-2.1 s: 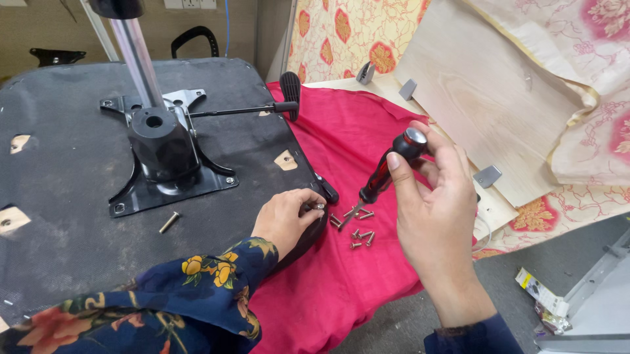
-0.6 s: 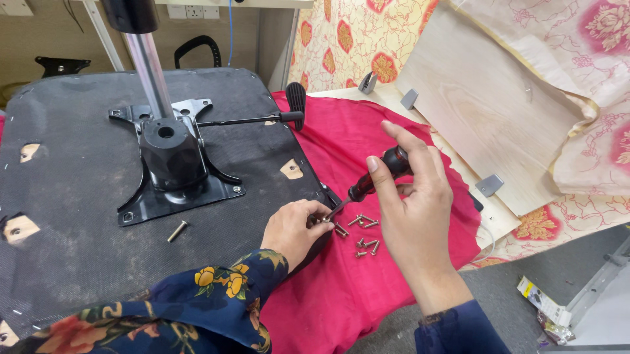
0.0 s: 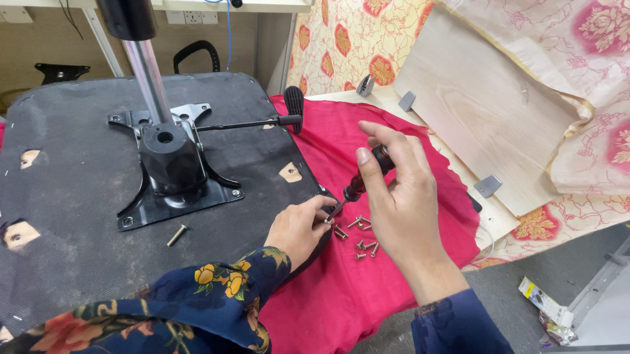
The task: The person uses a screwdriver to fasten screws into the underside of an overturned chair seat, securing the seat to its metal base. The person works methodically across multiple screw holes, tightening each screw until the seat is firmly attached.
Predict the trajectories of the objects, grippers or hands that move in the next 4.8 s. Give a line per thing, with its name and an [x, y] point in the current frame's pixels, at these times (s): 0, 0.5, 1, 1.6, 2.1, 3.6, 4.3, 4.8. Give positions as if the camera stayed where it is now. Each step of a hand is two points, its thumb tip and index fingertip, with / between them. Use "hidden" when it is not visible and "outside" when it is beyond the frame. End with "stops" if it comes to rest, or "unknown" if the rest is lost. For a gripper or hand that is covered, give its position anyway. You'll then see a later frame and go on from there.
red and black screwdriver: [358, 184] [359, 182] [357, 179] [359, 181] [359, 179] [360, 176] [364, 178] [371, 178]
left hand: [329, 222]/[333, 203] [324, 222]/[326, 200] [328, 223]/[325, 217] [331, 225]/[319, 220] [331, 224]/[326, 209] [328, 225]/[323, 220] [328, 223]/[324, 217] [332, 226]/[321, 223]
right hand: [362, 150]/[365, 125] [377, 153]/[374, 111] [380, 151]/[374, 113] [366, 147]/[363, 132] [361, 143]/[365, 117] [379, 140]/[371, 112] [370, 145]/[369, 126] [396, 153]/[383, 115]

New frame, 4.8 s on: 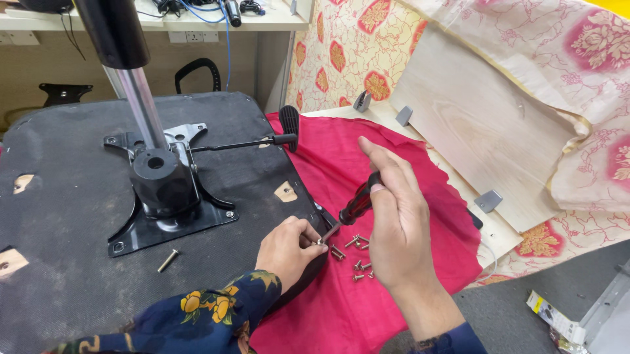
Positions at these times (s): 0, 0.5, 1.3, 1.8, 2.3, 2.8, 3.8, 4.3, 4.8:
red and black screwdriver: [354, 206] [350, 203] [349, 206] [352, 207] [349, 204] [344, 207] [333, 218] [333, 214] [344, 211]
right hand: [379, 181]/[364, 143] [369, 176]/[361, 138] [359, 174]/[351, 147] [372, 180]/[368, 145] [371, 178]/[363, 143] [363, 184]/[353, 149] [354, 196]/[345, 160] [352, 193]/[343, 158] [366, 188]/[355, 156]

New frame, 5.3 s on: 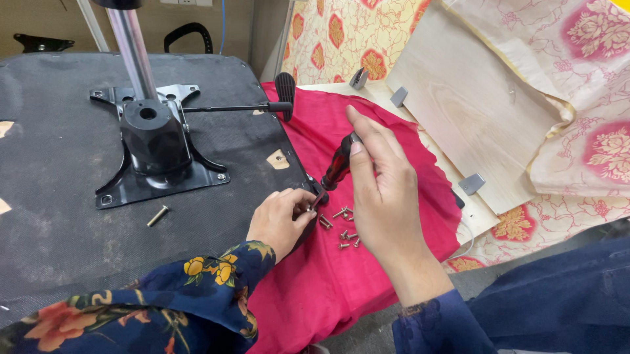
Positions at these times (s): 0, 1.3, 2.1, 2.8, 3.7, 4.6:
left hand: [313, 214]/[312, 205] [314, 214]/[305, 192] [312, 213]/[306, 204] [308, 213]/[301, 207] [307, 215]/[304, 206] [310, 218]/[302, 187]
right hand: [357, 141]/[352, 107] [352, 143]/[348, 108] [354, 138]/[355, 104] [355, 142]/[351, 116] [356, 142]/[349, 120] [361, 145]/[358, 113]

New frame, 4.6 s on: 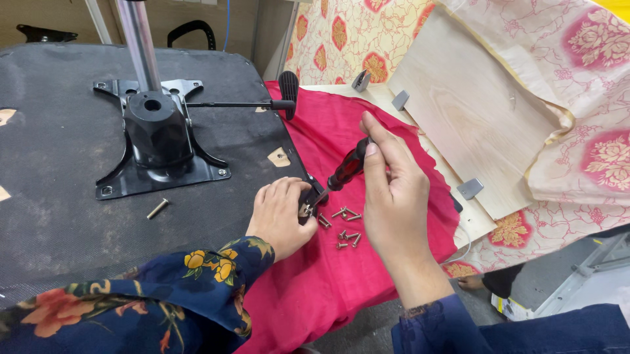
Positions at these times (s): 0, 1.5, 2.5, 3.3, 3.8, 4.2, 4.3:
red and black screwdriver: [344, 172] [346, 175] [344, 175] [337, 172] [333, 188] [340, 170] [328, 182]
left hand: [313, 216]/[306, 186] [310, 232]/[302, 189] stops
right hand: [369, 142]/[367, 112] [363, 148]/[359, 128] [366, 138]/[367, 112] [351, 146]/[358, 122] [348, 160]/[349, 138] [330, 157]/[334, 131] [346, 150]/[351, 119]

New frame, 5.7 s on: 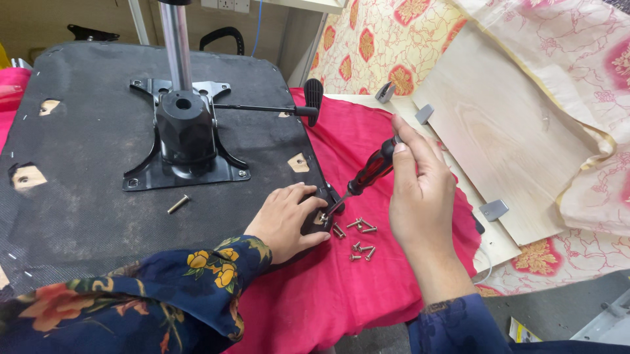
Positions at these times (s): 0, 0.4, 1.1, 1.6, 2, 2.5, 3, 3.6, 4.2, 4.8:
left hand: [326, 238]/[323, 203] [326, 238]/[325, 210] [329, 242]/[313, 192] stops
right hand: [401, 142]/[396, 115] [399, 144]/[396, 115] [390, 152]/[389, 137] [400, 152]/[395, 126] [386, 146]/[380, 130] [387, 147]/[381, 127] [390, 145]/[384, 128] [395, 151]/[388, 125] [386, 156]/[380, 134] [383, 158]/[386, 136]

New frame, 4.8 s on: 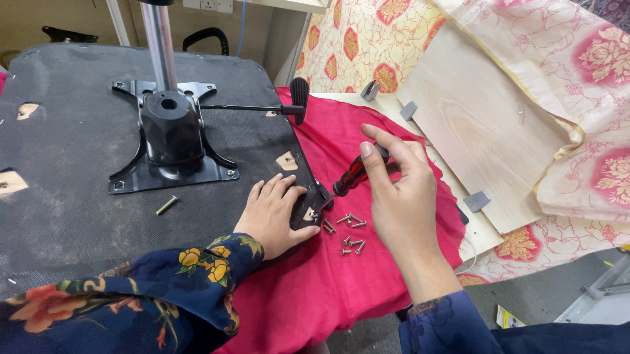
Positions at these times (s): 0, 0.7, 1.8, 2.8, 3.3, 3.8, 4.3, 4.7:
left hand: [316, 231]/[301, 190] [316, 230]/[300, 191] [314, 230]/[298, 191] [319, 216]/[314, 211] stops
right hand: [367, 150]/[370, 129] [375, 147]/[372, 119] [350, 149]/[360, 149] [373, 154]/[372, 136] [375, 154]/[386, 146] [372, 155]/[386, 157] [370, 152]/[379, 152] [386, 147]/[380, 134]

